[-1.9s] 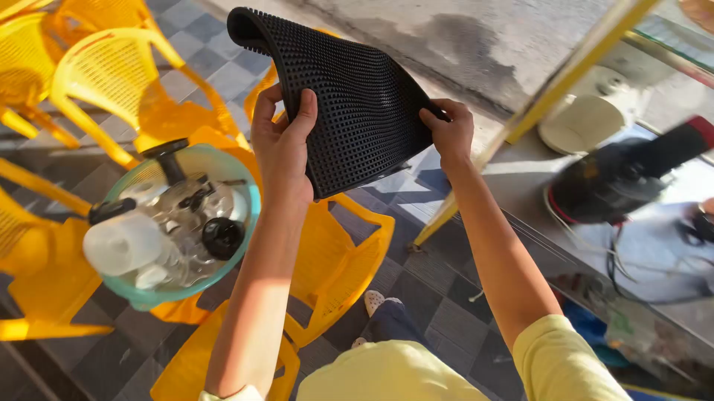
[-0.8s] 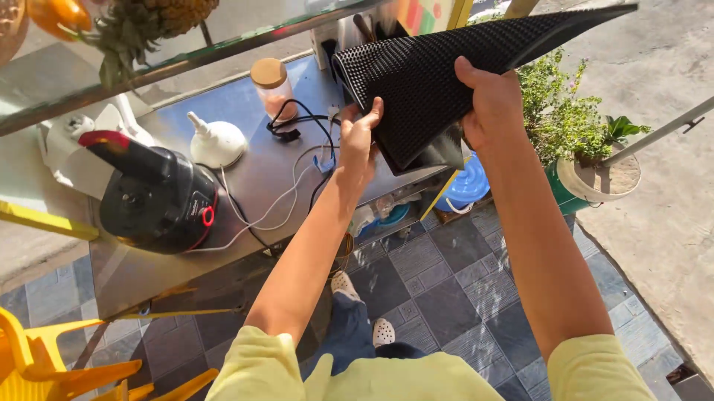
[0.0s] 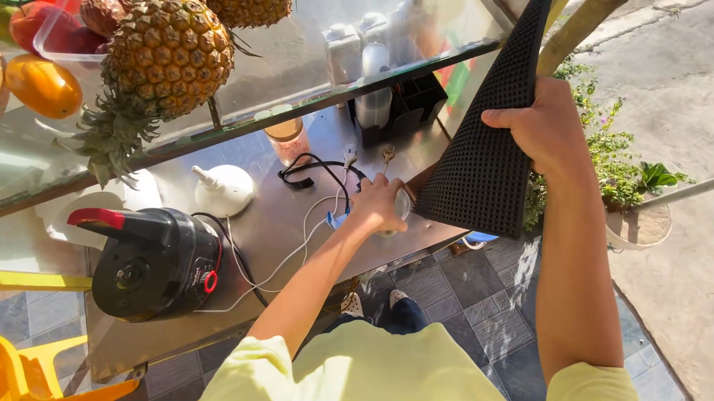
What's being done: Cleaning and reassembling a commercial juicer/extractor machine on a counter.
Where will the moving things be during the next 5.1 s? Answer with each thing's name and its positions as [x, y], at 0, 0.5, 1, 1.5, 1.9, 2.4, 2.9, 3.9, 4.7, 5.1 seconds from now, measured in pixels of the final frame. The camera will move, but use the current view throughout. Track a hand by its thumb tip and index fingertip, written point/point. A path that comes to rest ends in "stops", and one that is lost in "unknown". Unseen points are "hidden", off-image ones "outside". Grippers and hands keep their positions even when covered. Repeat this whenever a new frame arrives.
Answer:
black rubber bar mat: [489, 154] [446, 157] [450, 160] [560, 161] [539, 171] [421, 162] [391, 197] [382, 204] [390, 198] [390, 198]
clear plastic cup of limes: [394, 208] [332, 30] [343, 37] stops
small folded brown cloth: [424, 178] [426, 187] [427, 193] [428, 198] [359, 196] [282, 207] [346, 217] [325, 218] [379, 182] [424, 163]
left hand: [400, 230]/[399, 186] [353, 6]/outside [391, 71]/[391, 70] [421, 197]/[402, 182] [352, 200]/[335, 194] [264, 214]/[273, 206] [333, 210]/[331, 212] [317, 215]/[313, 225] [382, 182]/[368, 184] [400, 151]/[421, 146]
right hand: [489, 115]/[494, 101] [447, 105]/[448, 88] [473, 121]/[467, 99] [572, 137]/[567, 108] [549, 140]/[538, 114] [439, 144]/[422, 116] [460, 175]/[466, 160] [460, 176]/[465, 176] [408, 179]/[410, 157] [443, 138]/[422, 132]

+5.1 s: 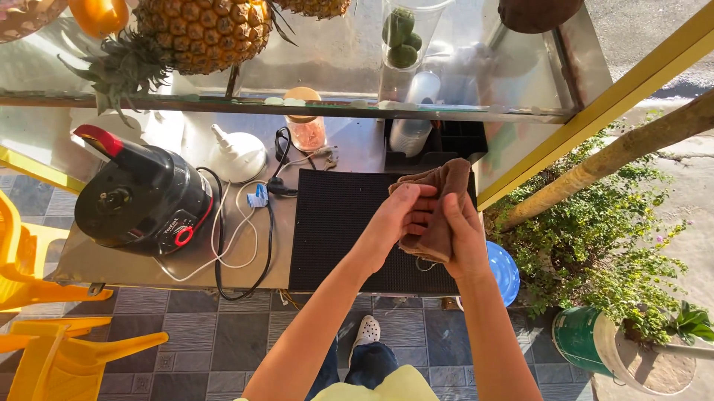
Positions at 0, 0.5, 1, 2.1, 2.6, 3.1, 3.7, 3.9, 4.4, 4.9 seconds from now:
small folded brown cloth: [433, 209] [517, 57] hidden hidden [538, 49] hidden hidden hidden hidden hidden
long brown towel: [539, 13] [539, 13] hidden hidden hidden [384, 155] [214, 251] [204, 221] [208, 219] [199, 220]
black and red juicer base: [143, 198] [143, 198] [143, 198] [135, 195] [128, 188] [128, 188] [135, 190] [141, 188] [150, 181] [147, 178]
left hand: [410, 188]/[435, 191] [405, 252]/[403, 232] [211, 222]/[198, 208] [152, 204]/[122, 194] [254, 170]/[256, 157] [281, 211]/[285, 176] [146, 183]/[147, 171] [142, 183]/[160, 170] [169, 189]/[148, 176] [160, 188]/[143, 174]
right hand: [461, 194]/[447, 177] [484, 82]/[524, 42] [212, 185]/[224, 155] [173, 173]/[172, 143] [580, 52]/[592, 47] [379, 154]/[379, 164] [206, 178]/[210, 158] [202, 222]/[204, 204] [212, 190]/[211, 171] [214, 205]/[210, 196]

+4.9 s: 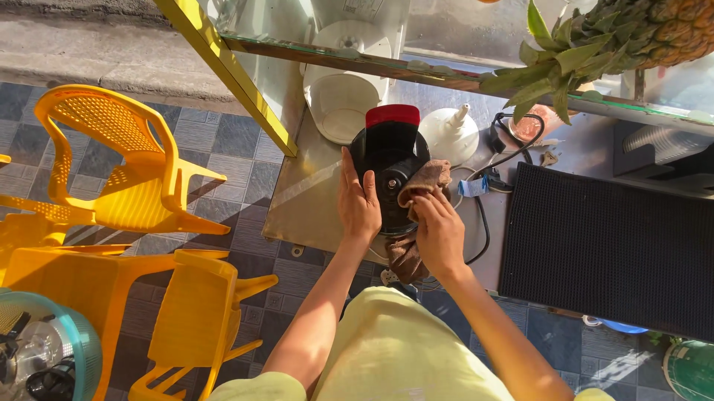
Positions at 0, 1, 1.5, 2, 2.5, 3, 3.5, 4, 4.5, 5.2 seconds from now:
long brown towel: [415, 217] [409, 230] [411, 221] [405, 228] [409, 225] [403, 246] [402, 251] [422, 240] [402, 258] [424, 224]
left hand: [369, 171]/[342, 148] [351, 170]/[327, 150] [349, 171]/[325, 152] [350, 170]/[328, 150] [340, 174]/[329, 150] [351, 176]/[329, 153] [352, 177]/[331, 154] [345, 175]/[333, 152] [354, 175]/[328, 153] [391, 146]/[361, 130]
right hand: [424, 201]/[418, 189] [370, 169]/[363, 159] [366, 175]/[362, 161] [378, 175]/[377, 164] [405, 222]/[400, 205] [414, 211]/[402, 201] [408, 218]/[392, 206] [375, 201]/[369, 196] [398, 209]/[395, 206] [423, 214]/[432, 188]

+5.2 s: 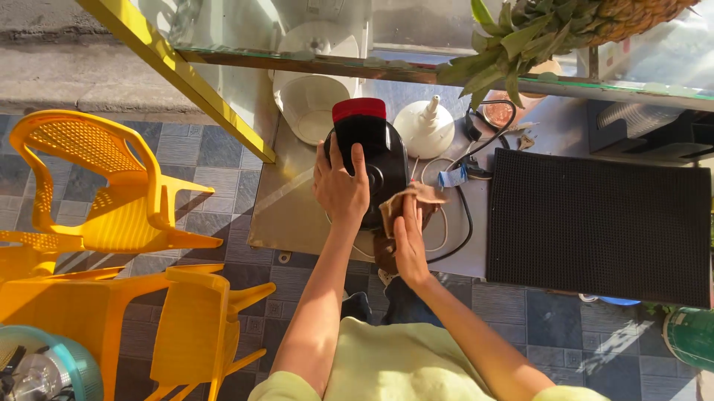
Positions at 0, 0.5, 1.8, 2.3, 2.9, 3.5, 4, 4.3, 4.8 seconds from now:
long brown towel: [402, 221] [421, 209] [408, 165] [383, 224] [378, 215] [381, 212] [384, 209] [385, 190] [387, 233]
black and red juicer base: [368, 162] [364, 175] [351, 175] [344, 190] stops
left hand: [360, 145]/[331, 132] [343, 146]/[340, 129] [329, 141]/[340, 138] [325, 149]/[335, 147] [325, 150]/[336, 147] [324, 144]/[335, 149] [320, 142]/[335, 146] [324, 141]/[337, 149] [326, 144]/[336, 156]
right hand: [399, 211]/[407, 184] [407, 181]/[396, 171] [365, 176]/[375, 141] [332, 138]/[320, 119] [343, 138]/[331, 115] [333, 126]/[335, 109] [338, 111]/[348, 108] [346, 116]/[336, 102] [342, 131]/[342, 104]

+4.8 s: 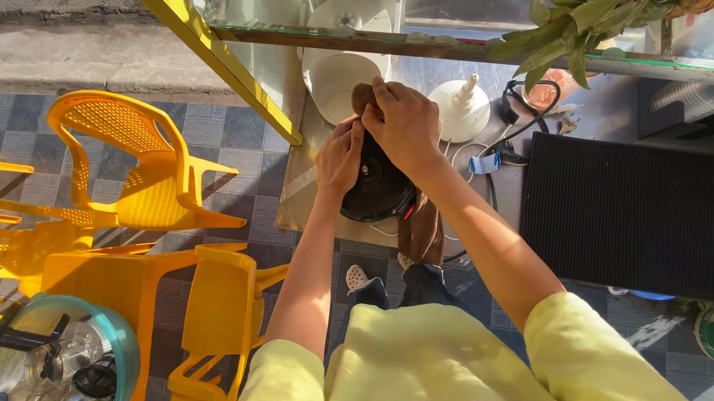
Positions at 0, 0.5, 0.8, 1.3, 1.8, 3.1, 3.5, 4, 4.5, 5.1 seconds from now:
long brown towel: [421, 217] [419, 193] [439, 183] [405, 174] [418, 242] [427, 238] [436, 168] [427, 191] [428, 165] [430, 205]
black and red juicer base: [377, 169] [379, 167] [388, 164] [379, 174] [388, 169] [391, 165] stops
left hand: [358, 126]/[366, 139] [356, 128]/[365, 125] [360, 128]/[360, 122] [353, 128]/[356, 124] [350, 136]/[365, 128] [350, 133]/[366, 127] [353, 126]/[362, 121] stops
right hand: [376, 111]/[377, 83] [414, 103]/[404, 84] [470, 103]/[465, 104] [414, 141]/[417, 116] [404, 138]/[397, 108] [440, 205]/[440, 195] [438, 169]/[435, 160] [446, 132]/[418, 139] [442, 131]/[418, 135] [438, 137]/[426, 148]

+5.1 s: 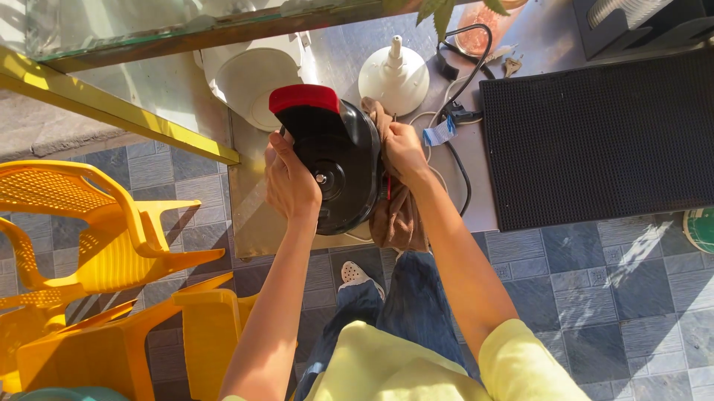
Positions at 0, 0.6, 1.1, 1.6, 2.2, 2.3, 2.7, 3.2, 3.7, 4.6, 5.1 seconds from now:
long brown towel: [393, 195] [404, 180] [417, 174] [380, 226] [381, 210] [412, 181] [392, 197] [376, 204] [372, 244] [327, 192] [326, 224]
black and red juicer base: [332, 162] [328, 162] [324, 159] [331, 156] [330, 153] [332, 153] [338, 151] [333, 152] [327, 161] [305, 152] [305, 152]
left hand: [275, 136]/[294, 125] [298, 145]/[297, 125] [277, 159]/[292, 131] [276, 165]/[286, 133] [287, 159]/[286, 132] [289, 159]/[288, 132] [296, 159]/[292, 135] [297, 159]/[292, 135] [272, 188]/[283, 159] [251, 235]/[270, 231] [290, 268]/[297, 245]
right hand: [381, 121]/[372, 136] [401, 132]/[389, 126] [402, 164]/[389, 168] [348, 229]/[349, 209] [361, 212]/[359, 198] [388, 191]/[377, 183] [382, 202]/[382, 188] [363, 203]/[360, 190] [358, 236]/[351, 232] [366, 166]/[346, 152] [439, 200]/[420, 204]

